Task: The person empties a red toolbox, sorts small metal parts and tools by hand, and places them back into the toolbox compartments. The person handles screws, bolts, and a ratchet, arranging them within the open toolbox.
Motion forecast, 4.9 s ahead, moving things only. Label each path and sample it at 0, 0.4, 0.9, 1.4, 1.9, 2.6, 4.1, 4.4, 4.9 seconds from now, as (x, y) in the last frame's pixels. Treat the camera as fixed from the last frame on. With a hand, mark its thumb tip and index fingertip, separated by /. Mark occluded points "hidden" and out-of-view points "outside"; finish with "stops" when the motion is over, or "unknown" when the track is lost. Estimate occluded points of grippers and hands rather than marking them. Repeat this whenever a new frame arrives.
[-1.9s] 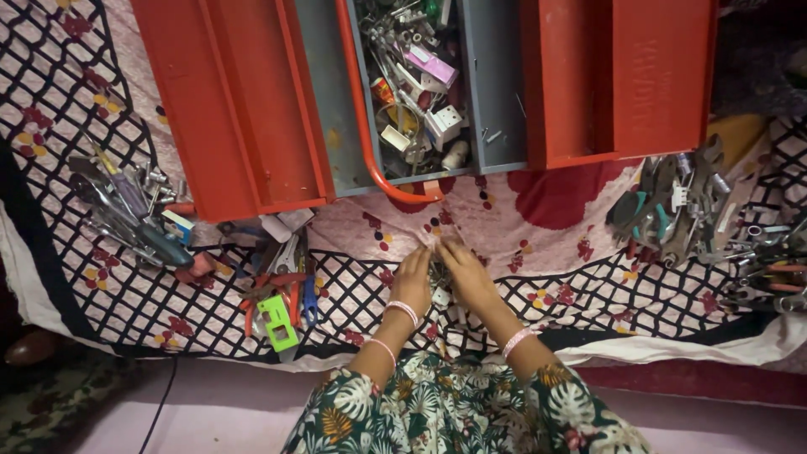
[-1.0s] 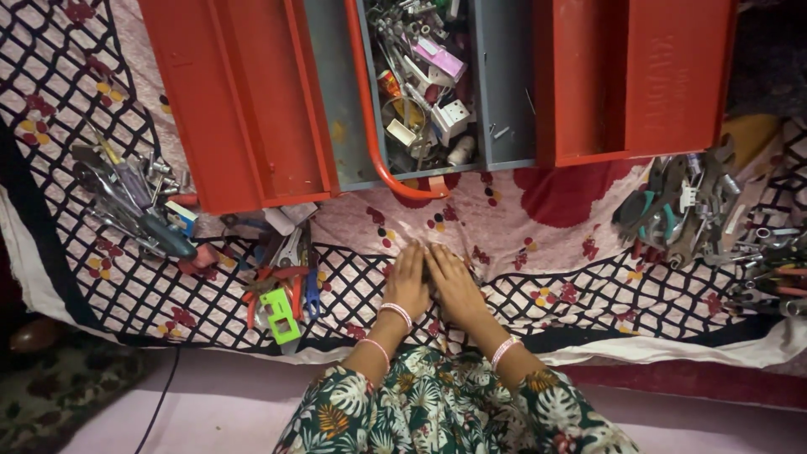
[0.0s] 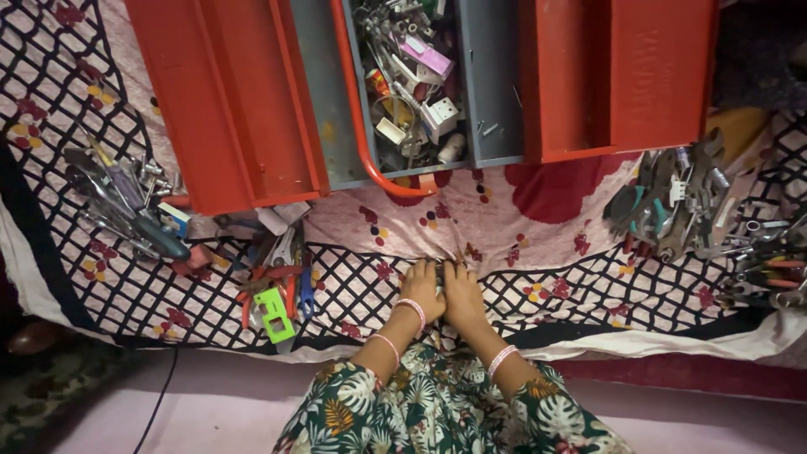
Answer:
handful of metal parts with a white piece: (440, 280) (444, 283) (433, 283) (443, 281) (465, 299) (486, 352) outside outside outside
left hand: (441, 293)/(432, 260) (441, 265)/(440, 263) (429, 255)/(442, 264) (426, 256)/(441, 258) (443, 275)/(473, 267) (458, 351)/(474, 312) outside outside outside
right hand: (444, 293)/(447, 261) (447, 288)/(447, 272) (428, 282)/(431, 269) (476, 271)/(473, 260) (498, 270)/(480, 253) (536, 321)/(504, 294) outside/(538, 450) outside outside/(534, 441)

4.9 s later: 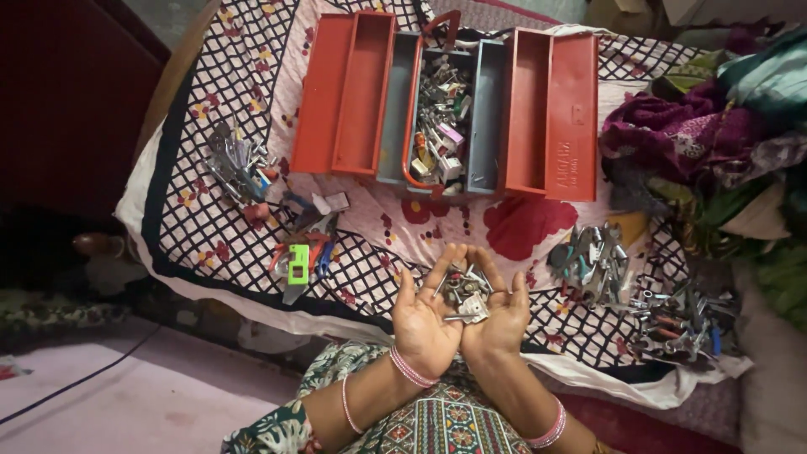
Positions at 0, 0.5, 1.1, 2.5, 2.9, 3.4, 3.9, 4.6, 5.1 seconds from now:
handful of metal parts with a white piece: (468, 295) (450, 250) (437, 176) hidden hidden hidden hidden hidden hidden
handful of small screws and nuts: hidden hidden (421, 298) (421, 298) (421, 298) (421, 298) (421, 298) (406, 306) (410, 315)
left hand: (401, 266)/(453, 247) (393, 226)/(437, 209) (400, 159)/(428, 159) (398, 266)/(426, 270) (399, 280)/(429, 283) (386, 296)/(415, 300) (371, 306)/(392, 309) (402, 294)/(400, 289) (407, 306)/(407, 293)
right hand: (521, 275)/(477, 253) (496, 230)/(457, 215) (468, 168)/(440, 163) (444, 277)/(435, 277) (446, 292)/(436, 291) (443, 307)/(436, 308) (438, 312)/(436, 318) (409, 295)/(415, 273) (419, 309)/(419, 284)

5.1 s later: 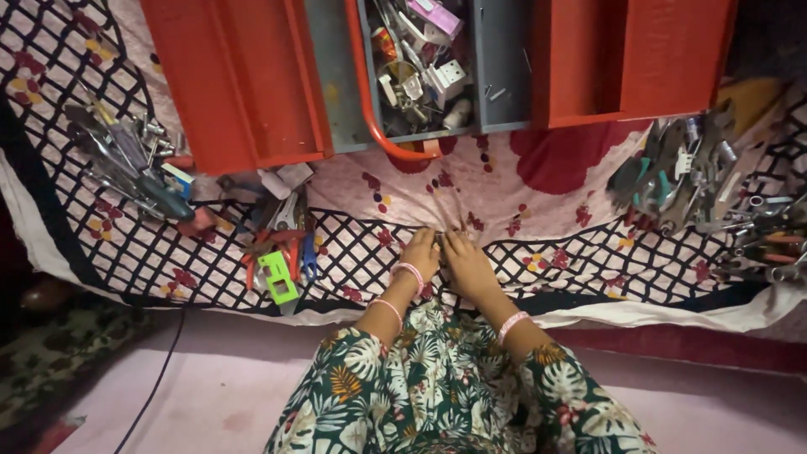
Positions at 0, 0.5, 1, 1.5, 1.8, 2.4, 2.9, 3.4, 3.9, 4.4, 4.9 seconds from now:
handful of small screws and nuts: (440, 247) (444, 258) (443, 258) (441, 263) (423, 267) (416, 263) (420, 272) (425, 279) (416, 273) (424, 263) (419, 267)
left hand: (435, 250)/(431, 230) (435, 261)/(431, 238) (447, 250)/(440, 243) (438, 241)/(438, 247) (425, 240)/(438, 247) (415, 244)/(417, 256) (434, 264)/(438, 272) (440, 273)/(438, 272) (429, 258)/(432, 269) (424, 244)/(435, 252) (423, 245)/(426, 257)
right hand: (453, 267)/(446, 235) (459, 273)/(463, 238) (445, 273)/(453, 237) (439, 265)/(452, 244) (426, 265)/(428, 249) (479, 281)/(479, 272) (481, 281)/(483, 275) (450, 262)/(445, 241) (449, 257)/(449, 242) (436, 275)/(436, 262) (467, 254)/(468, 247)

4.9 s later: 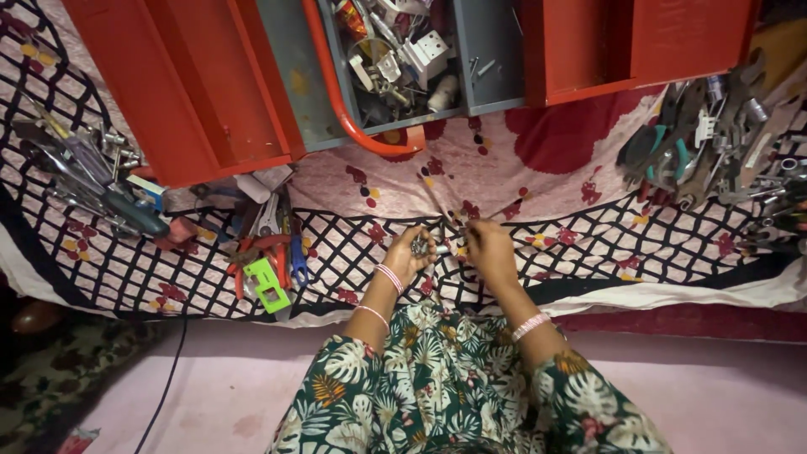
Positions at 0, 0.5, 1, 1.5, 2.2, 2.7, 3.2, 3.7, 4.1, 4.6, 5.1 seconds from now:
handful of small screws and nuts: (420, 246) (420, 247) (436, 248) (430, 246) (425, 243) (422, 242) (416, 242) (417, 242) (417, 243) (419, 244) (409, 258)
left hand: (420, 225)/(424, 238) (420, 225)/(426, 238) (439, 224)/(444, 238) (431, 225)/(436, 237) (425, 222)/(430, 233) (422, 221)/(428, 232) (415, 221)/(421, 233) (416, 223)/(421, 234) (416, 223)/(422, 234) (418, 223)/(429, 233) (409, 236)/(411, 249)
right hand: (468, 234)/(469, 225) (472, 234)/(477, 228) (474, 241)/(473, 235) (475, 240)/(479, 238) (473, 222)/(475, 221) (469, 214)/(476, 209) (444, 213)/(441, 202) (474, 213)/(478, 209) (454, 230)/(455, 219) (450, 250)/(450, 242) (444, 267)/(434, 251)

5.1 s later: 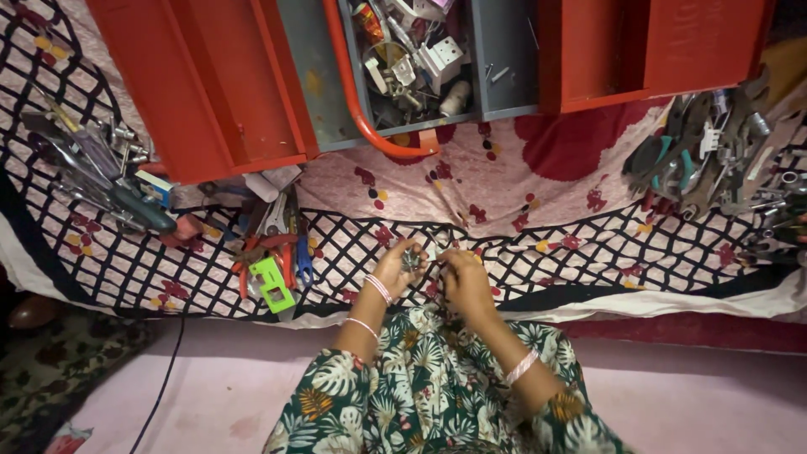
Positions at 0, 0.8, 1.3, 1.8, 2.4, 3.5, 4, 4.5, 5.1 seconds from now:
handful of small screws and nuts: (411, 260) (411, 262) (411, 263) (406, 277) (401, 284) (401, 280) (403, 279) (396, 281) (395, 282)
handful of bolts with a silver socket: (449, 260) (464, 260) (475, 255) (483, 255) (499, 250) (503, 249) (467, 258) (471, 289) (516, 271)
left hand: (412, 238)/(414, 251) (409, 241)/(415, 255) (408, 242)/(415, 257) (402, 257)/(409, 269) (398, 263)/(403, 276) (398, 259)/(404, 272) (402, 258)/(407, 271) (394, 262)/(400, 275) (389, 259)/(399, 274)
right hand: (447, 269)/(437, 254) (446, 270)/(454, 265) (466, 261)/(459, 247) (462, 257)/(468, 247) (477, 253)/(484, 255) (487, 251)/(488, 255) (454, 266)/(465, 257) (464, 293)/(467, 288) (501, 277)/(505, 271)

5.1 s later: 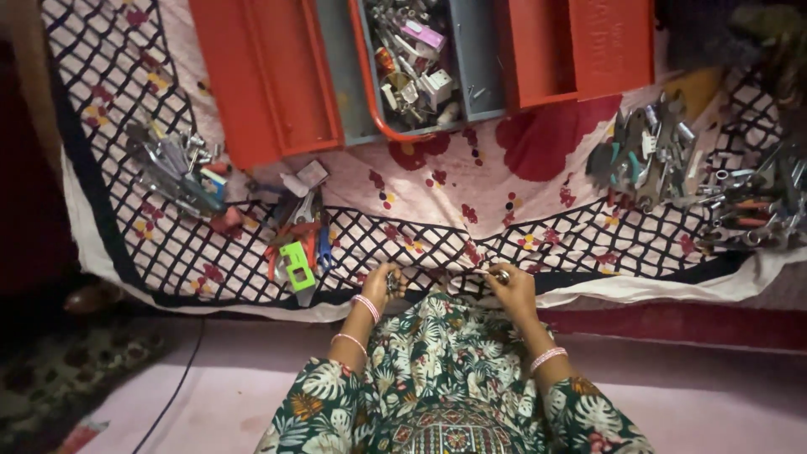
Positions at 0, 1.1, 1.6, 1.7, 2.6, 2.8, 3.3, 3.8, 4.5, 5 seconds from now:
red cantilever toolbox: (416, 53) (416, 53) (416, 53) (416, 53) (416, 53) (416, 53) outside outside outside outside
handful of small screws and nuts: (393, 282) (431, 191) (419, 51) (421, 48) hidden hidden hidden hidden hidden hidden
handful of bolts with a silver socket: (501, 275) (458, 186) (435, 52) (434, 46) hidden hidden hidden hidden hidden hidden
left hand: (389, 262)/(396, 275) (414, 173)/(431, 165) (372, 30)/(410, 17) (371, 26)/(408, 17) (349, 146)/(352, 144) (316, 149)/(324, 157) (278, 81)/(291, 81) (275, 96)/(287, 99) (287, 95)/(293, 95) (266, 111)/(199, 116)
right hand: (485, 274)/(490, 270) (474, 171)/(463, 170) (448, 28)/(429, 32) (451, 24)/(428, 33) (360, 114)/(380, 81) (357, 109)/(379, 104) outside/(404, 39) (392, 11)/(397, 46) outside/(389, 8) outside

